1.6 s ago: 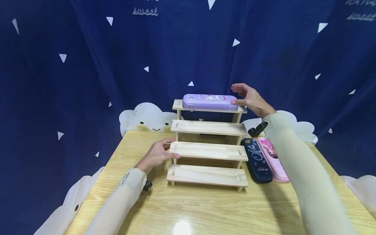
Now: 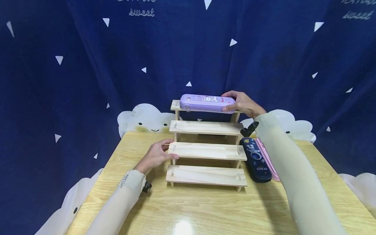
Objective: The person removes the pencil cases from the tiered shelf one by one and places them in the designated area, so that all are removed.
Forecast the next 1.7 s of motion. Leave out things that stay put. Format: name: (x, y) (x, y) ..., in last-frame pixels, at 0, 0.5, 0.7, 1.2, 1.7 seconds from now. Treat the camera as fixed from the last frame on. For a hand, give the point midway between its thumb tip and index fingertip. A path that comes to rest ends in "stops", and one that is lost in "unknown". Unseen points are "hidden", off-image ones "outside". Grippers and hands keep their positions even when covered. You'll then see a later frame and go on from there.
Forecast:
lavender pencil case with white cartoon character: (208, 103) (208, 102) (210, 101) (223, 89) (256, 82)
right hand: (223, 103) (225, 103) (227, 102) (241, 93) (274, 89)

